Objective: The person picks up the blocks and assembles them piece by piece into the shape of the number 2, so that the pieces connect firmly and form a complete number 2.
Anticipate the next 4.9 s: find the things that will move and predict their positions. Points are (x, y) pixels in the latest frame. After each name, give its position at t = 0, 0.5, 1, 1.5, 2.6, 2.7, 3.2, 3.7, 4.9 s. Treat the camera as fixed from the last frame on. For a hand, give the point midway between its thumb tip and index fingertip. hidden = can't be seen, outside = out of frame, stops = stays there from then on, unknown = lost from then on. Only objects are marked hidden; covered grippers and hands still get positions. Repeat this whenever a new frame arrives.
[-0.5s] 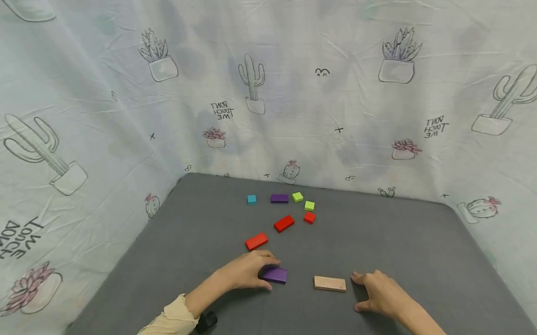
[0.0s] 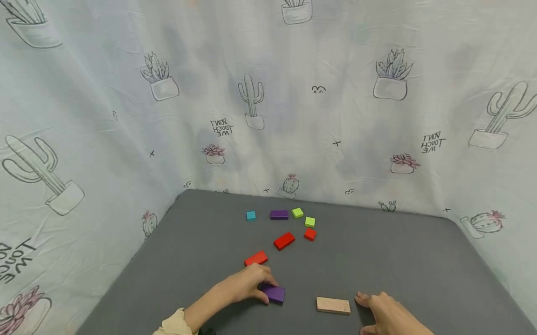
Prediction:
purple rectangular block: (272, 293) (268, 292) (275, 297) (281, 295) (287, 296) stops
natural wood rectangular block: (333, 305) (333, 305) (333, 305) (333, 305) (332, 303) (333, 302) (334, 298) (323, 298) (310, 300)

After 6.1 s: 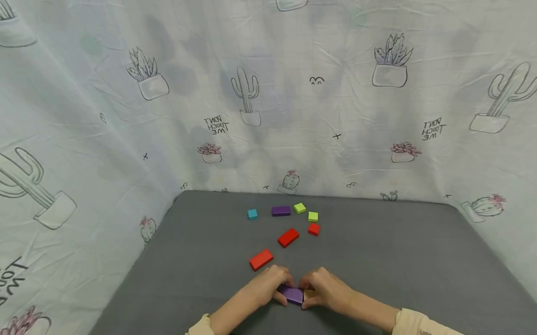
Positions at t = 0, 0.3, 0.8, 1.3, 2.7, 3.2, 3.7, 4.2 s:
red rectangular block: (261, 260) (261, 260) (261, 260) (261, 260) (261, 260) (261, 262) (266, 260) (286, 269)
left hand: (289, 301) (289, 302) (290, 301) (290, 301) (270, 258) (265, 267) (266, 265) (285, 274)

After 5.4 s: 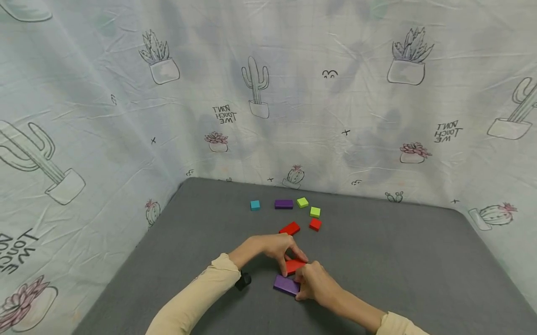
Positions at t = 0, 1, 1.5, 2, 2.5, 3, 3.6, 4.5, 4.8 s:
left hand: (296, 271) (299, 268) (301, 270) (297, 271) (288, 282) stops
right hand: (295, 298) (295, 295) (294, 295) (295, 296) (294, 296) (295, 298) (289, 233) (288, 232) (291, 225)

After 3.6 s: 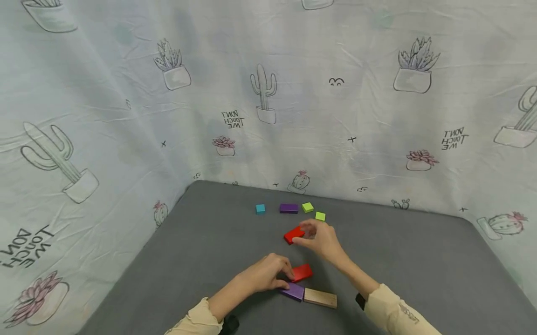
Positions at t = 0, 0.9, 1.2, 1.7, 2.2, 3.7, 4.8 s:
red rectangular block: (294, 234) (294, 233) (298, 227) (308, 222) (314, 238) (315, 252) (318, 254)
right hand: (294, 237) (293, 236) (296, 229) (307, 223) (312, 239) (312, 256) (317, 255)

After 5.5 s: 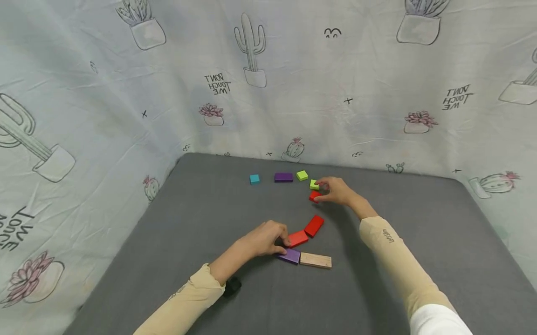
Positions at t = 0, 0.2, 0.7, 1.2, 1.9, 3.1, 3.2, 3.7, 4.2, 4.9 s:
small red square block: (315, 196) (315, 196) (318, 195) (317, 197) (317, 212) stops
right hand: (314, 193) (311, 197) (314, 196) (313, 199) (313, 213) (316, 212) (317, 212) (316, 213) (317, 213) (313, 185)

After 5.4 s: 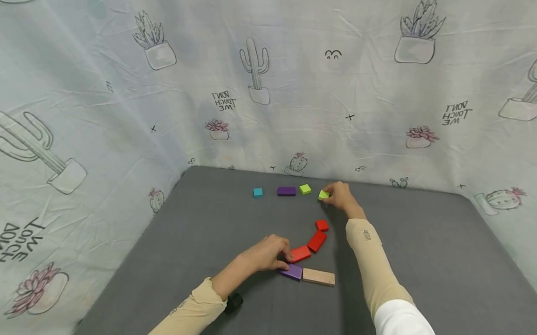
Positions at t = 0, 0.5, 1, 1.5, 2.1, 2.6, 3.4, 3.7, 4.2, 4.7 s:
small lime green square block: (324, 195) (334, 190) (331, 187) (324, 188) (319, 199) (318, 206) (316, 208) stops
right hand: (321, 197) (333, 190) (330, 188) (321, 189) (316, 202) (315, 208) (315, 211) stops

